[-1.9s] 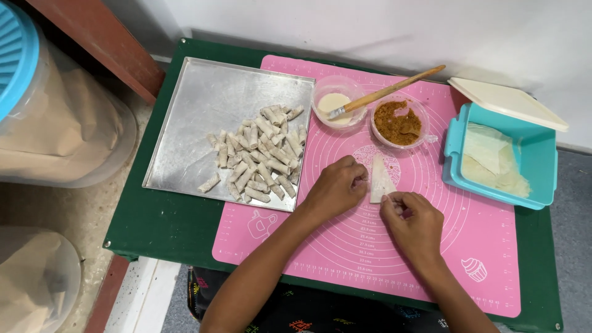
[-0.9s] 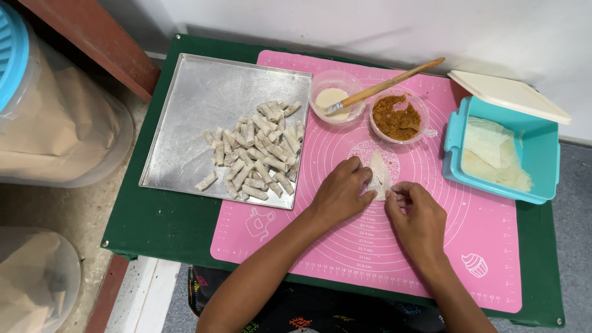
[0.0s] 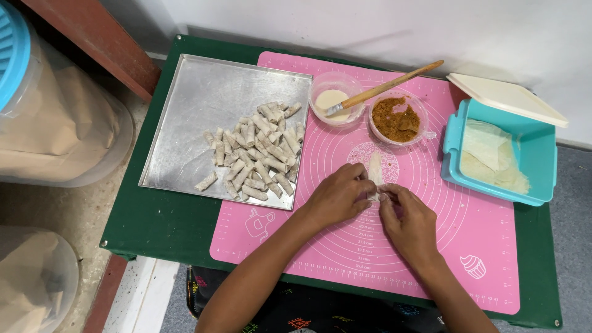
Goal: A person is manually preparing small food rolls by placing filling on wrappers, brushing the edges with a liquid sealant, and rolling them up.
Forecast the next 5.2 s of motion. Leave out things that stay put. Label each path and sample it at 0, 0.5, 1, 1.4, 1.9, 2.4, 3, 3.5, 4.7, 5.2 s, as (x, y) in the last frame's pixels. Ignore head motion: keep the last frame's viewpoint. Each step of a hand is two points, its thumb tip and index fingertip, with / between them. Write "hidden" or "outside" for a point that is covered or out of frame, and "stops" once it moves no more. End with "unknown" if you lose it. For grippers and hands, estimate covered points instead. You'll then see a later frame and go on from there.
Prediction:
filled pastry wrapper roll: (375, 176) (377, 177) (378, 176) (378, 176) (379, 172) (377, 170) (378, 168) stops
left hand: (366, 205)/(366, 196) (367, 194)/(363, 193) (370, 193)/(363, 192) (371, 196)/(368, 193) (374, 192)/(375, 183) (371, 184)/(369, 183) (370, 180)/(369, 176) (370, 177)/(370, 178) (372, 176)/(370, 171) (373, 167)/(372, 164)
right hand: (385, 198)/(384, 194) (381, 201)/(384, 194) (384, 193)/(391, 194) (382, 199)/(384, 191) (389, 188)/(392, 186) (381, 190)/(384, 183) (384, 177)/(391, 174) (383, 179)/(386, 174) (384, 172)/(384, 166) (384, 170)/(382, 163)

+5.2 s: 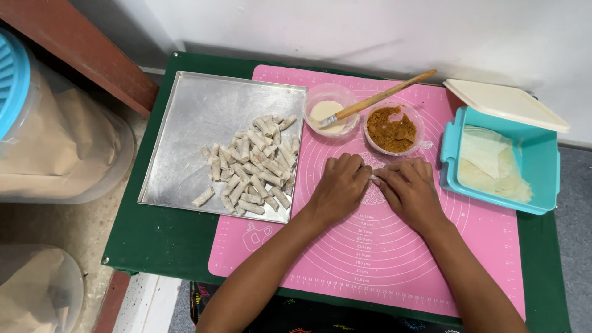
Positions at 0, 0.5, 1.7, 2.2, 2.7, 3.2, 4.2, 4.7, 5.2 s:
filled pastry wrapper roll: (373, 175) (374, 168) (327, 178) (245, 182) hidden hidden hidden hidden hidden
triangular white pastry wrapper: hidden hidden hidden hidden hidden (495, 155) (505, 159) (392, 187) (368, 189)
left hand: (366, 178)/(366, 175) (364, 172)/(367, 167) (321, 186)/(320, 178) (253, 192)/(242, 182) (325, 182)/(323, 183) (488, 189)/(481, 191) (481, 193)/(481, 175) (389, 199)/(387, 176) (356, 201)/(355, 190)
right hand: (378, 181)/(376, 174) (380, 176)/(379, 168) (334, 183)/(333, 170) (253, 177)/(249, 168) (369, 183)/(367, 182) (517, 170)/(513, 166) (542, 153)/(536, 152) (416, 191)/(419, 159) (381, 201)/(379, 186)

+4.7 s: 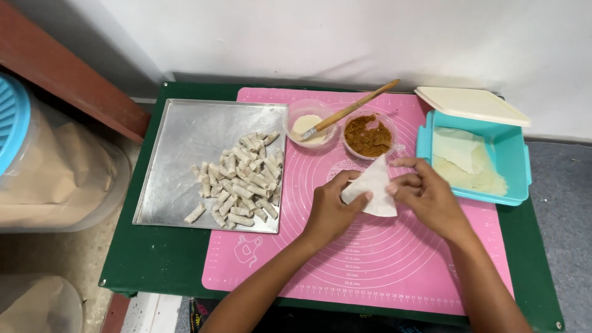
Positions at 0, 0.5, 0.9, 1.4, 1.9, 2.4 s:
triangular white pastry wrapper: (372, 190) (352, 194) (352, 191) (357, 196) stops
small pink plastic spoon: (374, 123) (374, 123) (374, 123) (374, 123) (386, 125) (376, 140)
left hand: (368, 200)/(365, 179) (342, 206)/(340, 196) (341, 200)/(340, 190) (352, 169)/(350, 170) (352, 157)/(352, 160) (350, 158)/(353, 158)
right hand: (393, 191)/(394, 161) (364, 204)/(361, 190) (362, 200)/(364, 190) (394, 147)/(405, 145) (390, 126)/(391, 120) (383, 141)/(382, 134)

